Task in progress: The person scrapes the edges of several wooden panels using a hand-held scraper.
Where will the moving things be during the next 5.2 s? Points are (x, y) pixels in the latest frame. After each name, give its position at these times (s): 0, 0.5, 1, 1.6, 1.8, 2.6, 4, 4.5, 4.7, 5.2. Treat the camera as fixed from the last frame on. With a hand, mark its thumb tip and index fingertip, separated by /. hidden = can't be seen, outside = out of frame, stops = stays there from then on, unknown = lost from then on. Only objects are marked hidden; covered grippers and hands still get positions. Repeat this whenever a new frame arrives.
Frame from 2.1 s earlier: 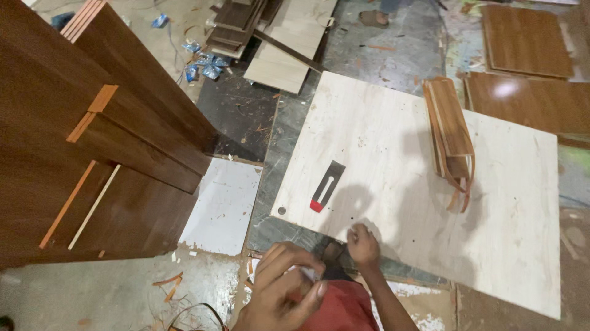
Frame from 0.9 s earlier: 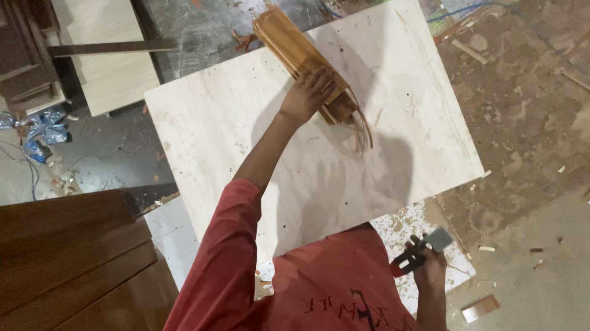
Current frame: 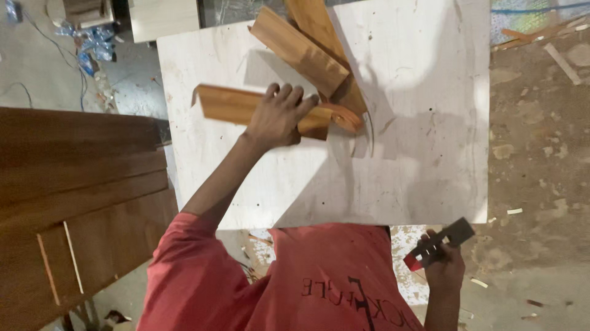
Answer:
flat metal scraper with red end: (439, 245) (303, 204) (261, 177) (267, 160) (278, 158) (297, 148) (282, 171) (240, 168) (236, 170) (228, 157)
short narrow wooden panel: (263, 112) (228, 182) (219, 176) (216, 166) (213, 156) (220, 133) (201, 153) (214, 166) (210, 170) (195, 156)
left hand: (296, 133)/(312, 101) (306, 185)/(308, 157) (317, 185)/(320, 159) (319, 180)/(316, 158) (318, 178)/(316, 157) (322, 171)/(326, 151) (310, 185)/(314, 176) (237, 181)/(225, 185) (235, 183)/(227, 185) (232, 182)/(226, 183)
right hand: (442, 245)/(446, 230) (363, 217)/(361, 198) (347, 195)/(340, 173) (343, 184)/(340, 169) (347, 185)/(346, 173) (349, 179)/(347, 171) (335, 198)/(341, 175) (307, 188)/(314, 164) (304, 189)/(309, 164) (295, 185)/(291, 162)

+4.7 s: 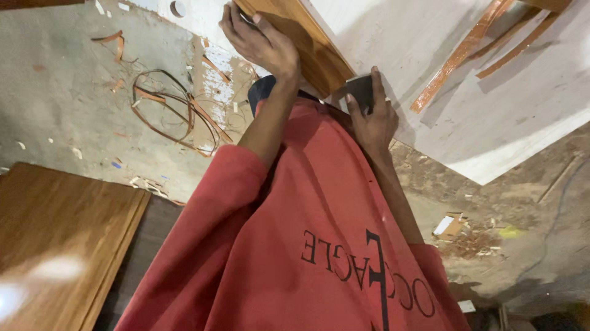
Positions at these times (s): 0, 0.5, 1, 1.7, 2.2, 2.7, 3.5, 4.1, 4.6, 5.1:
flat metal scraper with red end: (361, 94) (357, 79) (387, 116) (427, 165) (406, 132) (400, 111) (416, 135) (390, 136) (407, 99) (382, 79)
short narrow wooden panel: (295, 39) (290, 29) outside (343, 2) (344, 77) (343, 69) (347, 67) (365, 56) (348, 32) (313, 21)
left hand: (254, 16)/(232, 3) (248, 9)/outside outside outside (383, 95)/(404, 85) (374, 94)/(396, 80) (377, 93)/(399, 78) (408, 108)/(427, 81) (196, 32)/(212, 26) (267, 19)/(246, 6)
right hand: (348, 97)/(377, 67) (344, 88)/(362, 49) outside (432, 156)/(427, 129) (401, 141)/(409, 135) (398, 123)/(406, 119) (404, 113)/(397, 114) (380, 140)/(404, 112) (395, 107)/(424, 81) (367, 86)/(395, 50)

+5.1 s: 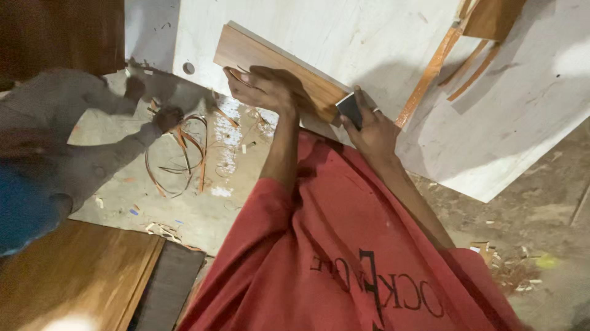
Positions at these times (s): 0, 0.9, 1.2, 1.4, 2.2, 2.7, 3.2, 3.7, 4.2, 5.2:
flat metal scraper with red end: (351, 110) (305, 63) (175, 3) outside (342, 107) (449, 213) (426, 214) (419, 151) (425, 111) (359, 153)
short narrow wooden panel: (281, 74) (224, 35) (233, 55) (246, 64) (293, 76) (494, 180) (482, 175) (539, 181) stops
short narrow wooden panel: hidden hidden hidden hidden hidden outside outside outside (298, 4) (301, 66)
long narrow wooden panel: hidden hidden hidden hidden hidden outside outside outside (506, 63) (503, 90)
orange edge banding strip: hidden hidden hidden hidden hidden hidden hidden (394, 124) (316, 136) (246, 42)
left hand: (242, 78)/(227, 71) (204, 48)/(194, 41) (209, 61)/(200, 58) (229, 74)/(221, 66) (235, 154)/(220, 146) (266, 122)/(258, 117) outside (386, 49)/(422, 25) (313, 34)/outside (318, 126)/(358, 94)
right hand: (340, 119)/(357, 85) (295, 77)/(285, 37) (168, 19)/outside outside (329, 120)/(355, 80) (434, 201)/(453, 206) (422, 201)/(437, 211) (404, 146)/(431, 138) (398, 113)/(444, 99) (354, 172)/(367, 155)

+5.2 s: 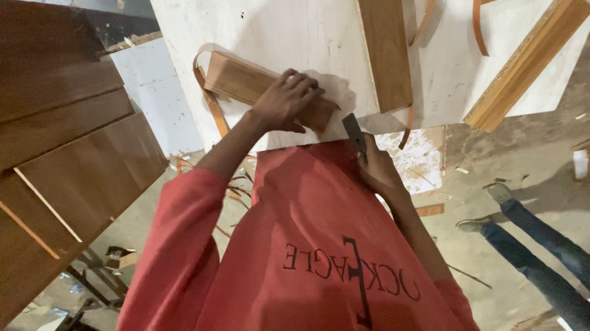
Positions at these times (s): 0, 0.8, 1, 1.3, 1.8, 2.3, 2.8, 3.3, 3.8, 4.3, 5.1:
flat metal scraper with red end: (355, 135) (351, 139) (356, 151) (367, 130) (361, 135) (356, 125) (351, 117) (330, 109) (222, 40) (277, 78) (262, 6)
short narrow wooden panel: (269, 93) (274, 106) (277, 98) (258, 91) (283, 84) (292, 77) (283, 78) (258, 67) (246, 71) (266, 61) outside
orange edge banding strip: (212, 103) (219, 116) (220, 113) (204, 116) (222, 106) (233, 89) (226, 94) (200, 86) (184, 92) (223, 85) outside
left hand: (305, 132)/(320, 88) (321, 133)/(327, 111) (320, 124)/(337, 106) (310, 130)/(324, 111) (346, 137)/(353, 108) (236, 87)/(256, 99) (247, 77)/(240, 78) (232, 77)/(220, 72) (216, 83)/(202, 76) (236, 112)/(240, 107) outside
right hand: (359, 153)/(363, 133) (346, 137)/(340, 139) (348, 132)/(342, 124) (366, 145)/(366, 121) (344, 151)/(361, 118) (344, 134)/(366, 104) (339, 125)/(358, 94) (327, 121)/(327, 86) (220, 57)/(210, 21) (258, 95)/(258, 57) (248, 18)/(248, 17)

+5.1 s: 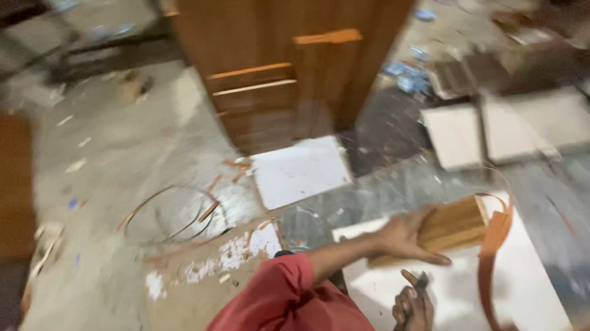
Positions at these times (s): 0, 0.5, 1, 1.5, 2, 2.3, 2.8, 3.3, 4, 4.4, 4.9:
flat metal scraper with red end: (419, 287) outside outside outside outside outside outside outside outside outside outside
short narrow wooden panel: (431, 232) (384, 277) (365, 302) (362, 302) (359, 299) (363, 297) (382, 306) (391, 313) (401, 320) (401, 312) (407, 298)
orange edge banding strip: (490, 262) (412, 323) outside outside outside outside outside outside outside (362, 157) (359, 197)
left hand: (437, 263)/(436, 215) (364, 298)/(404, 313) outside outside outside outside outside outside outside (357, 166)/(349, 157) (381, 260)/(373, 242)
right hand: (413, 279)/(407, 270) outside outside outside outside outside outside outside outside outside outside

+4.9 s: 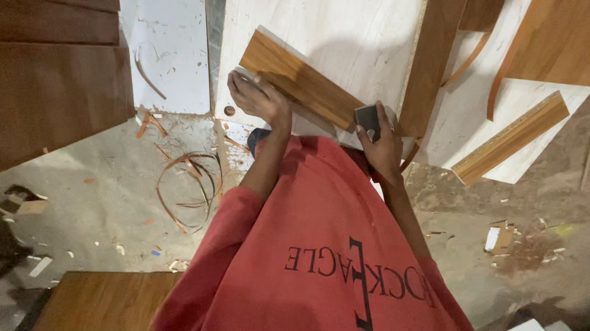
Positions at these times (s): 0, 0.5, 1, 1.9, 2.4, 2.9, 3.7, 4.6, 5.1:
flat metal scraper with red end: (369, 122) (359, 117) (387, 127) (365, 128) (351, 118) (342, 113) (193, 1) (350, 252) (341, 251)
short narrow wooden panel: (302, 81) (282, 78) (282, 85) (288, 86) (274, 87) (265, 81) (257, 84) (396, 72) (460, 146)
left hand: (256, 80)/(234, 74) (250, 80)/(229, 75) (306, 100)/(293, 81) (312, 103)/(308, 87) (250, 90)/(231, 87) (246, 90)/(227, 82) (245, 86)/(224, 80) (386, 93)/(377, 40) (449, 159)/(446, 124)
right hand: (357, 129)/(380, 102) (351, 127)/(353, 95) (373, 134)/(387, 101) (354, 135)/(370, 104) (341, 126)/(354, 95) (335, 124)/(333, 93) (194, 25)/outside (364, 242)/(351, 248) (350, 236)/(352, 242)

